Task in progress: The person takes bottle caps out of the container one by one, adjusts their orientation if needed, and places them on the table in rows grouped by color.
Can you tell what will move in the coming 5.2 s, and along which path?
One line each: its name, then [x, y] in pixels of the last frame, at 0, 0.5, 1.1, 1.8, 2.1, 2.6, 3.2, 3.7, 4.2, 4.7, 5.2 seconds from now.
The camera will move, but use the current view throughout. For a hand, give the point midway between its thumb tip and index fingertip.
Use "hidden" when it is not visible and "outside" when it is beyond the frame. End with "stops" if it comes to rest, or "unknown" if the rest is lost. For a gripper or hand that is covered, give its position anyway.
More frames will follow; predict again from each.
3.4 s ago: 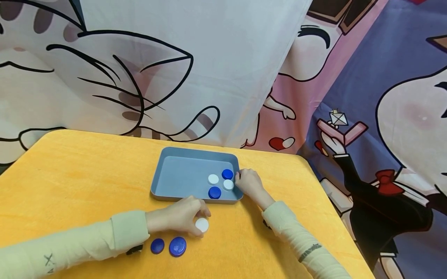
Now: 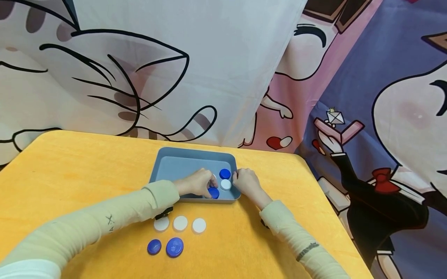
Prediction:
blue bottle cap: [213, 193] [213, 193] [212, 189] [210, 187] [209, 193] [208, 204] [202, 228] [197, 242] [196, 249] stops
left hand: [214, 195] [214, 194] [214, 191] [212, 190] [211, 195] [210, 207] [203, 231] [198, 245] [197, 253] stops

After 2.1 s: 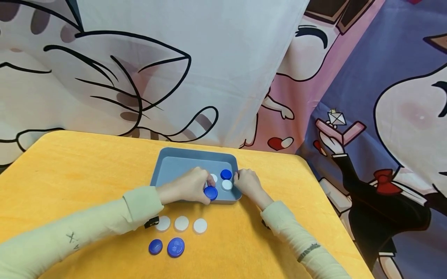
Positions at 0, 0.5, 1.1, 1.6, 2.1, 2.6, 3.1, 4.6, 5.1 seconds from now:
blue bottle cap: [210, 193] [209, 204] [203, 228] [198, 241] [198, 249] stops
left hand: [212, 195] [211, 207] [204, 231] [199, 245] [198, 253] [198, 254] [196, 255] [211, 223] [216, 204]

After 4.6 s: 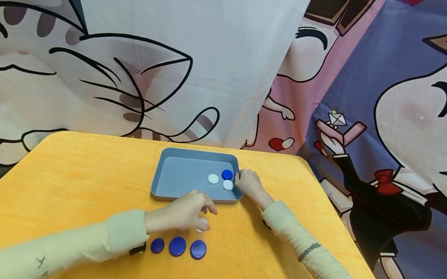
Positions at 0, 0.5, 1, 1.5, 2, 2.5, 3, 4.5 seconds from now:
left hand: [212, 222] [218, 204] [217, 189] [221, 177] [220, 174] [217, 176] [216, 179] [216, 181]

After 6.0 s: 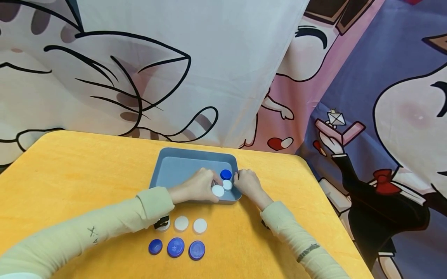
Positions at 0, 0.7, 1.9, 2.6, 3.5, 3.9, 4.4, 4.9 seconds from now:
white bottle cap: [218, 191] [221, 205] [219, 225] stops
left hand: [220, 193] [224, 208] [221, 228] [220, 230] [224, 224] [226, 220] [225, 210] [228, 188]

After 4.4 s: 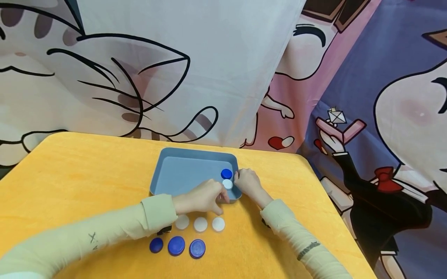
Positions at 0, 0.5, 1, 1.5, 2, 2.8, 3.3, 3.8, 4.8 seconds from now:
left hand: [225, 209] [228, 187] [229, 176] [228, 166] [228, 166] [229, 173] [228, 174] [228, 174] [226, 171]

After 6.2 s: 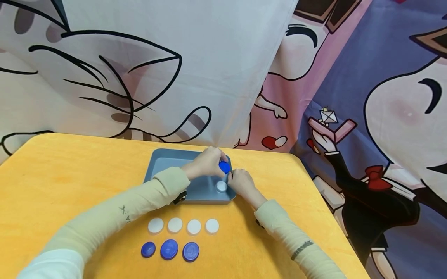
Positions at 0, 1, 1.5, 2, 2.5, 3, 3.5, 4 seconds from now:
blue bottle cap: [224, 167] [223, 196] [216, 223] [214, 244] [212, 249] stops
left hand: [226, 169] [225, 198] [218, 226] [215, 248] [212, 255] [209, 253] [209, 253] [213, 249]

